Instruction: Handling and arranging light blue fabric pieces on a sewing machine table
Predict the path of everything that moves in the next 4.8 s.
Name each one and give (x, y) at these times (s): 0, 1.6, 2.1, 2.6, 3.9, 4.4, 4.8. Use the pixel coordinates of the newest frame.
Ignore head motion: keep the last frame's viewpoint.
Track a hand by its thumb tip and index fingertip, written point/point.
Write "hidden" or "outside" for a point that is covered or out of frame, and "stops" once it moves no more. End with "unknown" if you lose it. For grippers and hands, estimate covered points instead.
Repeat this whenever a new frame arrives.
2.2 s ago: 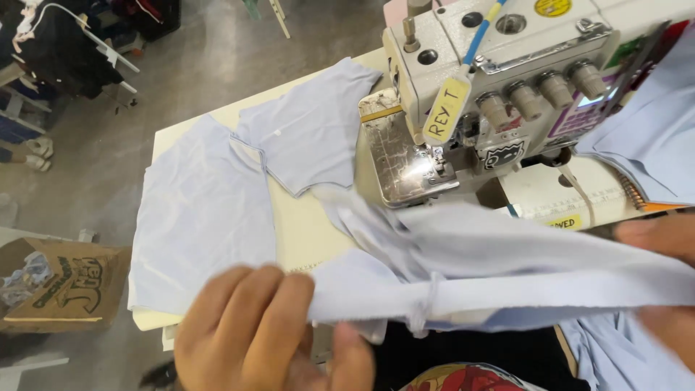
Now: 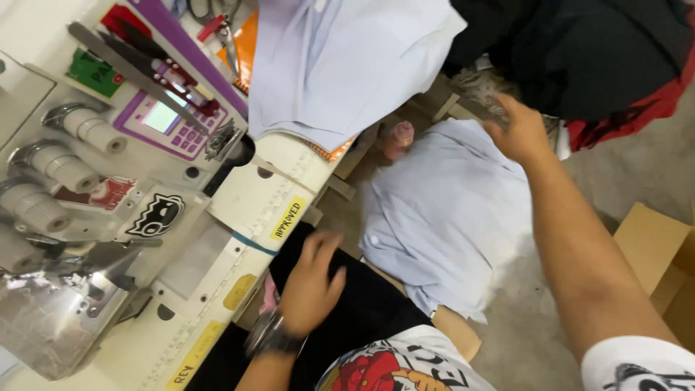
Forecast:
large light blue fabric panel: hidden outside outside outside (111, 357) stops
light blue fabric panel: (347, 60) hidden hidden hidden (401, 18) (401, 18) (312, 264)
left hand: (336, 275)/(337, 241) outside outside outside outside outside (251, 352)/(224, 318)

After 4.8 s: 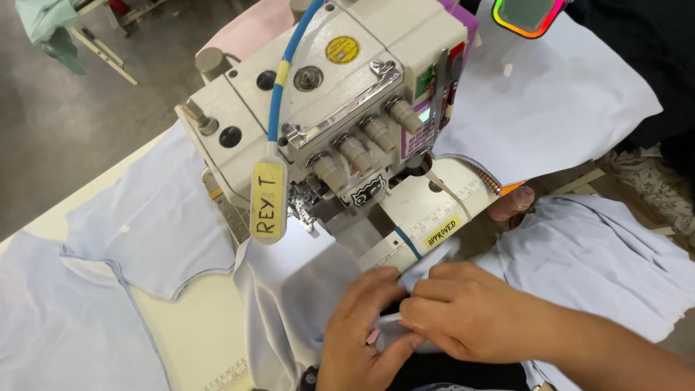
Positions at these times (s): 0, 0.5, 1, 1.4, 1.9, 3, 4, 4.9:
large light blue fabric panel: (288, 293) (288, 293) (296, 337) (297, 324) (317, 337) (282, 335) (279, 361) (244, 339)
light blue fabric panel: (429, 288) (370, 372) (317, 282) (322, 279) (336, 294) (299, 281) (292, 285) (304, 292)
left hand: (417, 332)/(394, 296) (357, 365)/(342, 366) (293, 256)/(291, 258) (296, 244)/(291, 249) (299, 262)/(300, 264) (261, 209)/(247, 201) (224, 314)/(233, 316) (402, 339)/(379, 359)
right hand: (410, 317)/(426, 318) (405, 372)/(428, 374) (351, 279)/(349, 281) (352, 279)/(363, 276) (380, 310)/(391, 295) (337, 263)/(353, 244) (335, 289)/(326, 276) (354, 303)/(343, 302)

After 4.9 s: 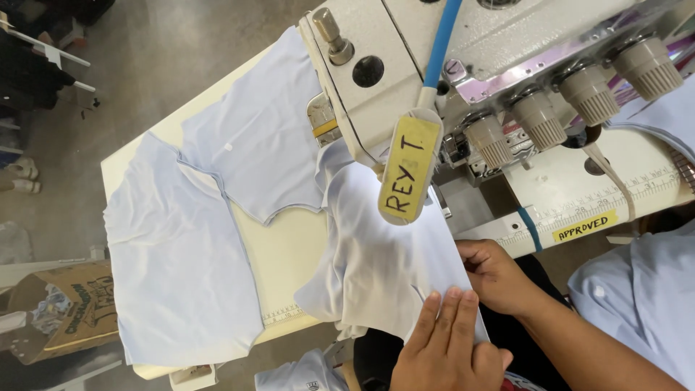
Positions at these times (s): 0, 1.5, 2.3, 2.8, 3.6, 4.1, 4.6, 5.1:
large light blue fabric panel: (331, 288) (348, 275) (344, 266) (335, 249) (368, 259) (347, 278) (305, 292) (319, 291)
light blue fabric panel: (396, 255) (390, 240) (390, 230) (359, 195) (355, 198) (322, 200) (284, 218) (336, 243)
left hand: (516, 354)/(475, 357) (468, 322)/(472, 316) (452, 330)/(458, 296) (406, 251)/(417, 239) (359, 151)/(374, 132) (331, 272)/(304, 270) (207, 249)/(221, 251) (291, 251)/(290, 245)
right hand: (444, 276)/(433, 273) (479, 301)/(466, 291) (481, 304)/(472, 288) (448, 240)/(462, 228) (417, 247)/(431, 227) (366, 247)/(372, 229) (330, 238)/(287, 188) (388, 264)/(370, 233)

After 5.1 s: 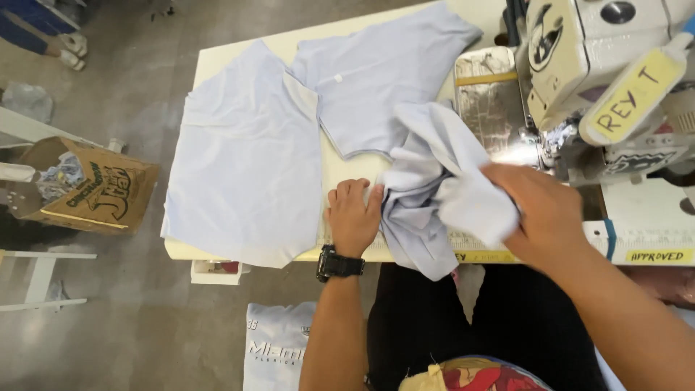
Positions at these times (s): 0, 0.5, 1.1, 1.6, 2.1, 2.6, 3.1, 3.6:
large light blue fabric panel: (418, 217) (432, 233) (437, 239) (436, 227) (454, 241) (493, 280) (483, 314) (509, 290)
light blue fabric panel: (456, 179) (499, 234) (503, 243) (549, 251) (546, 267) (542, 288) (673, 382) (569, 316)
left hand: (377, 188)/(368, 187) (425, 200)/(401, 189) (424, 207)/(411, 200) (400, 207)/(395, 199) (406, 206)/(406, 202) (448, 258)/(446, 251) (289, 263)/(305, 257) (504, 167)/(516, 164)
right hand: (492, 216)/(488, 183) (531, 279)/(540, 242) (536, 289)/(532, 256) (623, 290)/(638, 261) (548, 306)/(583, 244) (560, 236)/(543, 227) outside (615, 309)/(600, 299)

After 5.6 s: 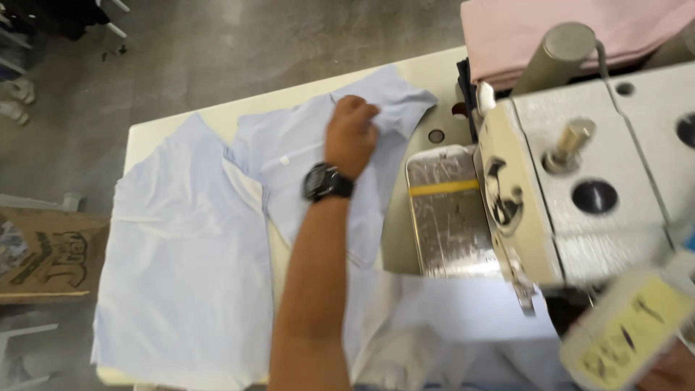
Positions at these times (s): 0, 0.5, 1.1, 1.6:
light blue fabric panel with white sticker: (326, 152) outside (519, 389) (514, 383)
left hand: (367, 118)/(376, 112) outside (504, 324)/(510, 316) (493, 310)/(502, 306)

